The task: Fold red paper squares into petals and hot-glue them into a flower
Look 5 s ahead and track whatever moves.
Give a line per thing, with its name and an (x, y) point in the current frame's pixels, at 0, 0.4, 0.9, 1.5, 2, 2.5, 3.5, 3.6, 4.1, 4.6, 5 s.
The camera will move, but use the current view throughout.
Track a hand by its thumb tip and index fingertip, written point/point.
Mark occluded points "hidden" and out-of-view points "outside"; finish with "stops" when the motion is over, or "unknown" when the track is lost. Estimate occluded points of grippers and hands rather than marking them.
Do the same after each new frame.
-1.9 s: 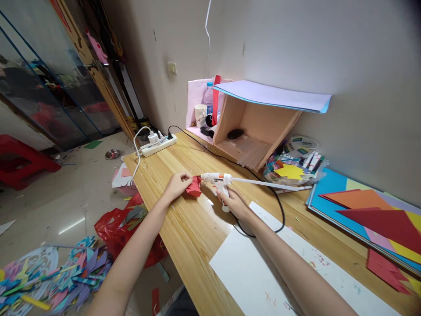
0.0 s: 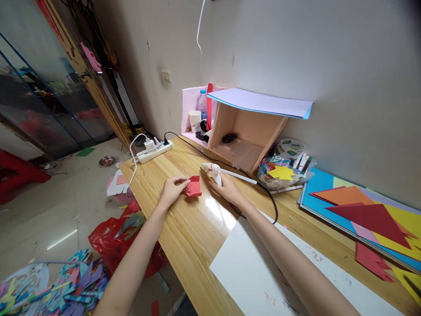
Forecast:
folded red paper petal: (193, 187) (197, 188) (203, 195) (203, 196) (202, 196) (204, 201) (205, 204) (205, 205) (205, 203) (203, 206) (204, 200)
left hand: (192, 182)/(191, 180) (194, 183)/(192, 181) (200, 189)/(199, 187) (201, 191)/(199, 190) (201, 191)/(199, 187) (206, 199)/(206, 191) (207, 198)/(205, 197) (207, 199)/(206, 197) (206, 197)/(204, 195) (207, 195)/(206, 198) (205, 191)/(203, 193)
right hand: (211, 183)/(212, 177) (209, 200)/(214, 195) (211, 202)/(210, 201) (210, 203)/(210, 202) (214, 196)/(214, 196) (210, 197)/(211, 203) stops

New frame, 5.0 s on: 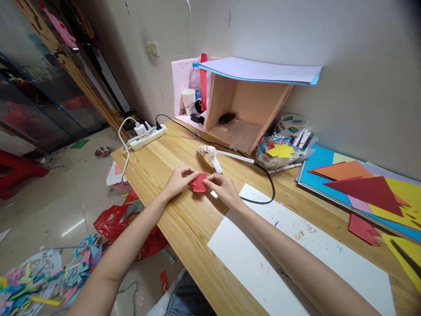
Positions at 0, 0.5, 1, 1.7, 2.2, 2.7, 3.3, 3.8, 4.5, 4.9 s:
white hot glue gun: (210, 154) (210, 154) (210, 154) (210, 154) (210, 154) (211, 156) (210, 167) stops
folded red paper petal: (199, 183) (202, 183) (201, 180) (198, 182) (192, 181) (187, 176) stops
left hand: (200, 174)/(198, 177) (203, 181)/(201, 182) (200, 176)/(199, 178) (195, 176)/(199, 173) (196, 174)/(194, 174) (187, 168)/(187, 169) stops
right hand: (205, 181)/(204, 185) (202, 184)/(205, 184) (212, 174)/(205, 180) (207, 180)/(202, 181) (210, 173)/(207, 174) (209, 166)/(210, 169) (212, 179)/(210, 180) (212, 179)/(210, 180) (213, 178)/(211, 182) (213, 179)/(212, 183)

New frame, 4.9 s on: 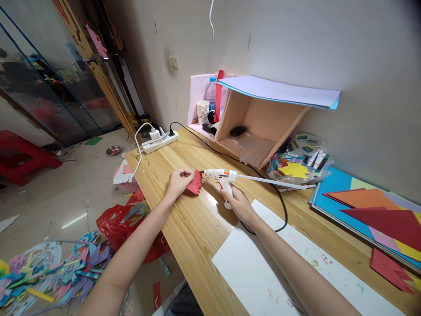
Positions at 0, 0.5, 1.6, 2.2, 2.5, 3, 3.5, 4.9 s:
white hot glue gun: (222, 177) (222, 178) (216, 162) (220, 162) stops
folded red paper petal: (195, 183) (195, 182) (193, 178) (202, 188) (205, 190) (213, 187) (211, 188) (207, 191)
left hand: (194, 175)/(194, 176) (194, 174)/(193, 174) (193, 170)/(192, 171) (204, 179)/(203, 180) (207, 179)/(207, 181) (210, 190)/(212, 191) stops
right hand: (223, 190)/(221, 195) (222, 189)/(220, 192) (217, 170)/(215, 168) (218, 187)/(216, 188) (217, 187)/(217, 190) (224, 186)/(223, 187) (221, 190)/(215, 185) (218, 193)/(212, 190)

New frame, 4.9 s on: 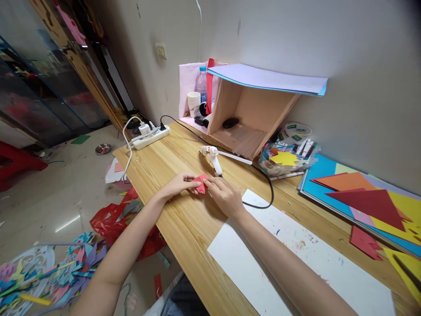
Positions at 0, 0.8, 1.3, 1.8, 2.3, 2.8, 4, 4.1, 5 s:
left hand: (202, 184)/(203, 185) (204, 187)/(204, 191) (204, 188)/(198, 193) (206, 191)/(207, 191) (204, 192)/(203, 194) (203, 190)/(200, 194) (200, 184)/(199, 184) (201, 183)/(202, 176) (206, 189)/(206, 190)
right hand: (211, 185)/(205, 183) (207, 186)/(208, 190) (206, 185)/(209, 193) (207, 184)/(210, 192) (205, 187)/(207, 190) (206, 186)/(207, 190) (216, 179)/(213, 179) (217, 180)/(213, 180) (211, 191)/(209, 192)

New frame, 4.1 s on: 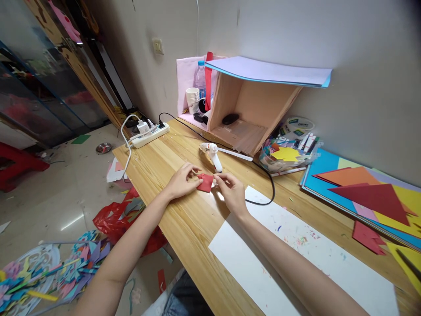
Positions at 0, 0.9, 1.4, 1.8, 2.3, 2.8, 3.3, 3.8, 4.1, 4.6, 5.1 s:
folded red paper petal: (205, 183) (204, 185) (205, 186) (203, 186) (204, 185) (205, 184) (204, 186) (204, 186) (201, 185) (200, 182) (274, 192)
left hand: (200, 181)/(202, 174) (206, 187)/(206, 188) (204, 188)/(202, 191) (206, 183)/(204, 186) (205, 185)/(204, 189) (206, 186)/(204, 191) (206, 186)/(205, 189) (205, 181)/(203, 183) (194, 165)/(192, 175) (189, 161)/(194, 168) (279, 197)/(271, 195)
right hand: (217, 177)/(213, 177) (211, 189)/(209, 190) (210, 190)/(208, 193) (211, 187)/(207, 187) (209, 190)/(204, 188) (210, 191)/(205, 189) (213, 187)/(210, 187) (211, 185)/(208, 184) (213, 182)/(207, 182) (204, 188)/(199, 186) (287, 194)/(276, 192)

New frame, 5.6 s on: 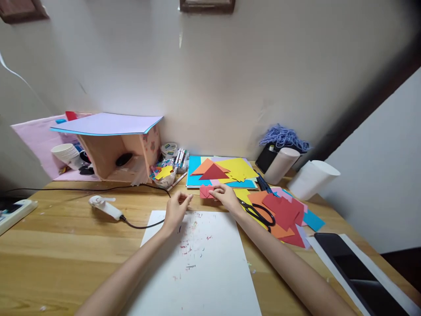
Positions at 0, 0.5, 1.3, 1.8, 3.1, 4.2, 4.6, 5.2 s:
folded red paper petal: (206, 192) (217, 195) stops
red paper square: (214, 173) (214, 172) (213, 163) (200, 212) (204, 209) (205, 210) (204, 225) (209, 215)
left hand: (193, 195)/(190, 200) (197, 202)/(194, 207) (195, 200)/(193, 205) (201, 209)/(203, 208) (204, 208)/(203, 208) (204, 209)/(203, 209) (206, 215)/(199, 225) (203, 210)/(205, 217)
right hand: (209, 191)/(211, 190) (223, 175)/(223, 171) (220, 166)/(223, 169) (214, 221)/(206, 220) (216, 205)/(218, 204) (215, 205)/(221, 211) (212, 213)/(215, 216) (206, 220)/(207, 223)

